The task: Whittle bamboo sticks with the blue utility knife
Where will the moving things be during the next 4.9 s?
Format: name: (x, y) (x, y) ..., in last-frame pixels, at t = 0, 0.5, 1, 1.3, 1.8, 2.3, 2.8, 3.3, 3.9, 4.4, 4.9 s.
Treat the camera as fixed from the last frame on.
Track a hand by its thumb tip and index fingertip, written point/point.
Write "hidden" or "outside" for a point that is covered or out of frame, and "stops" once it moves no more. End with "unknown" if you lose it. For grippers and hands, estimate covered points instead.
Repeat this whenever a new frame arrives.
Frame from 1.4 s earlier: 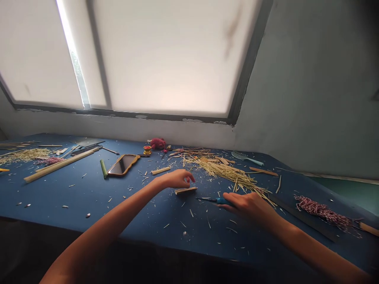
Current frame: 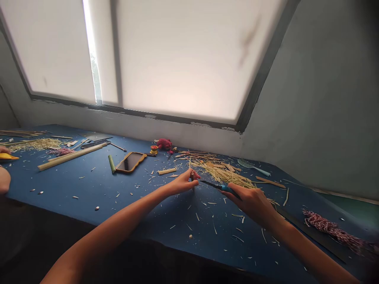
blue utility knife: (221, 187) (221, 183) (216, 184) (217, 184) (217, 184) (214, 181) (215, 181) (213, 184) (212, 185) (211, 189) (212, 195)
short bamboo piece: (193, 181) (198, 189) stops
left hand: (199, 183)/(199, 180) (203, 181)/(204, 187) (202, 177)/(205, 184) (201, 180)/(204, 183) (201, 179)/(204, 183) (201, 173)/(199, 174) (200, 175)/(198, 178) (194, 177)/(195, 181) (192, 178)/(194, 182) (191, 182)/(194, 186) (190, 187)/(192, 189)
right hand: (225, 194)/(230, 194) (224, 189)/(227, 189) (219, 190)/(224, 191) (219, 188)/(225, 189) (219, 189)/(223, 189) (218, 188)/(222, 188) (218, 186)/(225, 186) (216, 189)/(224, 188) (214, 189)/(221, 189) (213, 194)/(220, 193) (211, 198)/(217, 198)

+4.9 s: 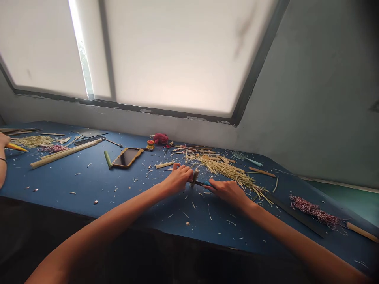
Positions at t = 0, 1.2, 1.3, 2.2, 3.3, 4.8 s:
blue utility knife: (207, 185) (207, 185) (208, 179) (205, 172) (204, 173) (203, 174)
left hand: (186, 179)/(189, 181) (191, 167)/(192, 168) (193, 168)/(194, 170) (192, 166)/(194, 172) (191, 168)/(190, 171) (189, 173)/(188, 174)
right hand: (206, 188)/(212, 188) (208, 188)/(214, 187) (209, 183)/(215, 183) (208, 177)/(215, 175) (207, 177)/(215, 176) (204, 177)/(212, 175)

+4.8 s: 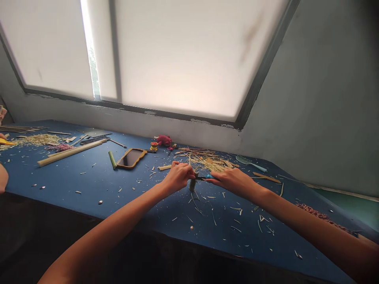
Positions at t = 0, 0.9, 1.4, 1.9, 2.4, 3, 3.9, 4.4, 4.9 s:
blue utility knife: (208, 177) (205, 186) (204, 189) (204, 190) (208, 184) (205, 174) (205, 179) (204, 177) (199, 186)
short bamboo piece: (193, 182) (194, 179) (193, 180) (185, 159) (190, 178) stops
left hand: (193, 175)/(192, 176) (190, 183)/(188, 184) (196, 182)/(193, 173) (183, 151)/(183, 151) (196, 171)/(197, 172) (195, 167)/(195, 170) (197, 166)/(193, 174) (194, 167)/(193, 172) (192, 172)/(194, 172)
right hand: (209, 180)/(217, 179) (205, 190)/(211, 189) (204, 193)/(211, 193) (204, 192)/(211, 193) (210, 188)/(216, 186) (207, 177)/(213, 175) (206, 183)/(213, 182) (203, 181)/(210, 181) (199, 189)/(205, 187)

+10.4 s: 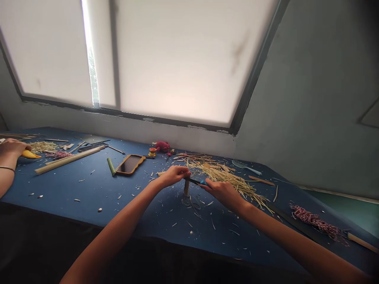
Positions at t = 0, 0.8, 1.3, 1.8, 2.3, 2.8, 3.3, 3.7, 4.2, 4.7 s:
blue utility knife: (202, 183) (202, 193) (202, 197) (202, 189) (204, 195) (201, 187) (205, 195) (223, 163) (205, 174) (202, 177)
short bamboo piece: (187, 185) (188, 183) (184, 183) (185, 181) (184, 183) (185, 181) (186, 182) (191, 171) (191, 167) (192, 168)
left hand: (192, 173)/(189, 178) (191, 174)/(190, 180) (187, 169)/(183, 174) (187, 169)/(186, 175) (186, 168)/(184, 174) (188, 169)/(187, 176) (188, 172)/(188, 175) (194, 179)/(193, 177) (194, 177)/(196, 174) (195, 181)/(197, 178)
right hand: (204, 186)/(209, 187) (203, 194)/(208, 194) (202, 199)/(209, 200) (202, 191)/(208, 191) (204, 198)/(210, 197) (203, 189)/(207, 191) (208, 197)/(212, 197) (223, 169)/(219, 162) (208, 180)/(206, 171) (206, 185)/(204, 174)

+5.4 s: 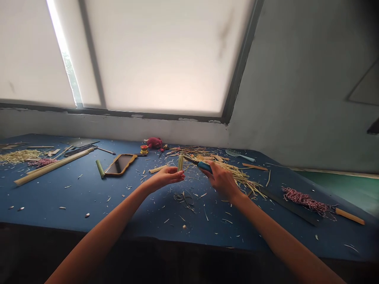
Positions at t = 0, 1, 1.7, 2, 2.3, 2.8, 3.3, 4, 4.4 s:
blue utility knife: (202, 165) (196, 171) (195, 171) (196, 167) (233, 152) (197, 169) (223, 155) (209, 164) (203, 169)
short bamboo piece: (181, 164) (182, 163) (183, 163) (184, 161) (184, 165) (183, 165) (187, 168) (177, 171) (184, 180)
left hand: (183, 173)/(187, 174) (182, 167)/(184, 173) (183, 168)/(183, 174) (183, 165)/(183, 170) (181, 170)/(183, 176) (184, 172)/(187, 177) (185, 175)/(189, 178) (179, 169)/(177, 167) (181, 171)/(183, 173)
right hand: (204, 171)/(205, 163) (197, 176)/(202, 175) (197, 177)/(202, 175) (197, 172)/(202, 171) (230, 155)/(233, 161) (198, 174)/(203, 174) (225, 160)/(228, 163) (211, 168)/(212, 170) (205, 175)/(204, 172)

